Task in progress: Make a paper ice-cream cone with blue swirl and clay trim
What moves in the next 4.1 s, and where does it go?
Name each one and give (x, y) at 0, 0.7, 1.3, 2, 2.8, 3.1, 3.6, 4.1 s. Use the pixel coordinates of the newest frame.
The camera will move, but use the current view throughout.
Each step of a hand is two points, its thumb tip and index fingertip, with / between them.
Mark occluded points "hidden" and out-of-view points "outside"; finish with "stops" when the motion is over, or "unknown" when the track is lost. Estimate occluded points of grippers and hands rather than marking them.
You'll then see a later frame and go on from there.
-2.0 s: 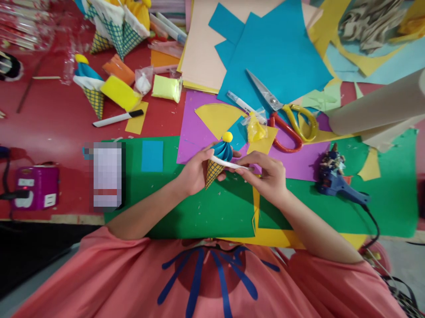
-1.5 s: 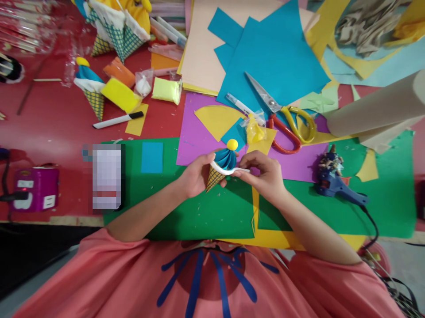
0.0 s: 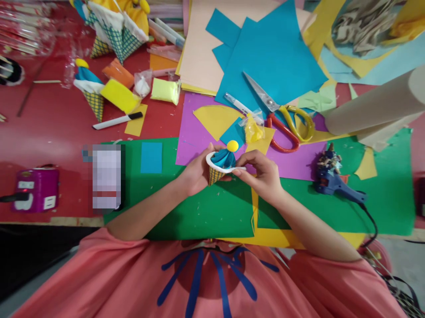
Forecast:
left hand: (213, 142)/(226, 152) (207, 138)/(225, 148) (212, 138)/(228, 152) (214, 141)/(226, 152) (209, 156)/(236, 161) (215, 158)/(225, 165) (219, 159)/(231, 148) (224, 178)/(229, 145)

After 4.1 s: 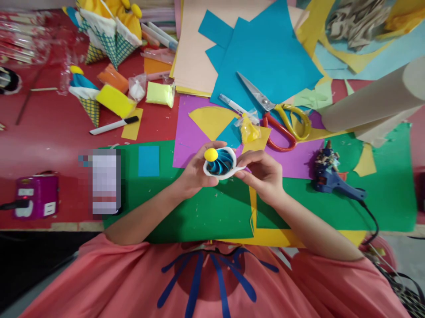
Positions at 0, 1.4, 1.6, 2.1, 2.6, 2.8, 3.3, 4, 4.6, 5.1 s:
paper ice-cream cone with blue swirl: (220, 163) (221, 166) (221, 166) (219, 166) (219, 169) (219, 168) (215, 163) (215, 155) (218, 156) (218, 158)
white clay strip: (226, 175) (228, 166) (227, 166) (224, 167) (223, 167) (225, 167) (218, 166) (213, 157) (217, 161) (222, 165)
left hand: (219, 180)/(224, 146) (227, 176)/(229, 153) (227, 177)/(228, 155) (225, 173)/(227, 159) (227, 176)/(226, 164) (227, 176)/(225, 165) (223, 164)/(224, 160) (212, 155)/(209, 148) (220, 165)/(220, 157) (226, 171)/(224, 163)
right hand: (234, 174)/(238, 169) (228, 170)/(232, 166) (229, 171)/(228, 168) (227, 173)/(225, 169) (229, 172)/(228, 173) (230, 169)/(230, 169) (227, 173)/(222, 170) (217, 181)/(223, 156) (227, 169)/(222, 161) (224, 167)/(225, 165)

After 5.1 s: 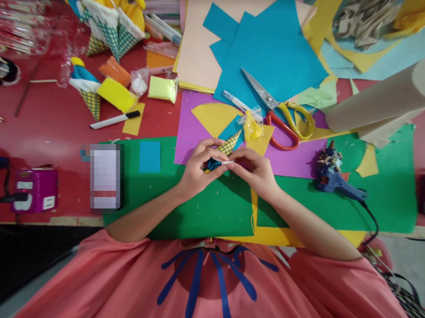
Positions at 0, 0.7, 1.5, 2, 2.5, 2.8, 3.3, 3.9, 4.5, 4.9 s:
white clay strip: (224, 163) (223, 163) (221, 157) (226, 163) (230, 161) (228, 162) (227, 161) (220, 158) (216, 158) (223, 157)
left hand: (229, 168)/(227, 161) (228, 168)/(225, 163) (219, 160)/(222, 152) (226, 172)/(230, 158) (222, 164)/(223, 157) (222, 164)/(223, 158) (224, 168)/(225, 158) (221, 163)/(220, 155) (209, 146)/(212, 145) (211, 146)/(219, 151)
right hand: (227, 164)/(227, 162) (228, 165)/(230, 165) (228, 166)/(231, 158) (228, 168)/(229, 144) (228, 167)/(229, 145) (226, 169)/(227, 147) (223, 170)/(227, 146) (229, 168)/(231, 147) (227, 169)/(230, 153) (232, 162)/(232, 156)

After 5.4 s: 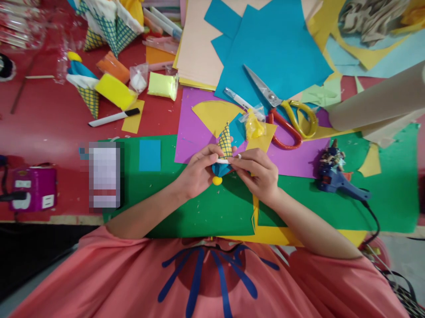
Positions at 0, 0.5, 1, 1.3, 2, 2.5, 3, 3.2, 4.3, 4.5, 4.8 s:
white clay strip: (223, 161) (216, 153) (223, 158) (223, 155) (226, 161) (225, 163) (225, 160) (224, 159) (226, 150) (226, 149) (233, 161)
left hand: (220, 154)/(220, 156) (208, 140)/(217, 130) (219, 151)/(218, 129) (220, 149)/(220, 128) (221, 155)/(230, 138) (227, 167)/(229, 157) (224, 163)/(220, 159) (221, 161)/(219, 155) (219, 154)/(228, 141) (218, 155)/(226, 139) (223, 172)/(233, 152)
right hand: (234, 167)/(226, 161) (247, 149)/(253, 136) (243, 155)/(242, 146) (240, 161)/(240, 153) (235, 165)/(234, 157) (234, 167)/(232, 162) (235, 165)/(232, 162) (236, 163)/(234, 158) (241, 158)/(233, 151) (244, 155)/(241, 140) (242, 152)/(229, 145)

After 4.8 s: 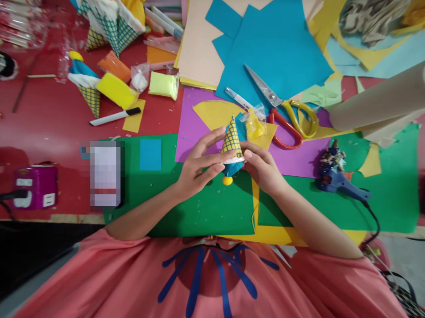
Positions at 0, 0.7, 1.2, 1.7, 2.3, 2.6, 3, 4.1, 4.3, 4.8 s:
paper ice-cream cone with blue swirl: (231, 154) (230, 151) (222, 155) (240, 149) (238, 149) (233, 158) (225, 160) (223, 161) stops
white clay strip: (233, 160) (232, 162) (229, 160) (242, 151) (237, 155) (233, 164) stops
left hand: (223, 171)/(234, 151) (226, 170)/(233, 159) (211, 148)/(212, 126) (229, 160)/(224, 138) (231, 170)/(228, 139) (222, 174)/(218, 128) (224, 165)/(225, 129) (228, 172)/(222, 131) (226, 171)/(219, 129) (230, 177)/(224, 133)
right hand: (242, 151)/(229, 145) (234, 164)/(229, 144) (229, 172)/(230, 146) (251, 152)/(237, 133) (237, 163)/(236, 135) (239, 166)/(233, 140) (234, 164)/(225, 147) (230, 164)/(228, 148) (232, 163)/(227, 147) (228, 164)/(230, 152)

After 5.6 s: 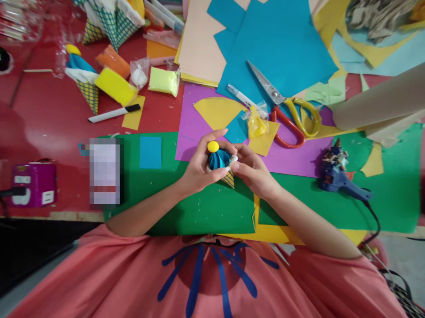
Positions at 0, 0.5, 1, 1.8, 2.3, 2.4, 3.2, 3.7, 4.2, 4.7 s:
white clay strip: (229, 165) (230, 162) (222, 165) (229, 156) (232, 159) (232, 159) (227, 164) (231, 162) (235, 161) (227, 163)
left hand: (231, 172)/(227, 132) (231, 172)/(227, 133) (213, 153)/(213, 123) (222, 161)/(230, 151) (221, 163)/(230, 154) (222, 166)/(229, 152) (218, 162)/(227, 127) (229, 165)/(228, 125) (228, 164)/(247, 150) (224, 163)/(235, 139)
right hand: (230, 163)/(229, 152) (228, 164)/(229, 151) (222, 172)/(221, 157) (224, 172)/(220, 144) (221, 178)/(220, 149) (220, 178)/(220, 146) (217, 178)/(224, 141) (228, 165)/(224, 144) (230, 161)/(225, 148) (234, 158)/(224, 147)

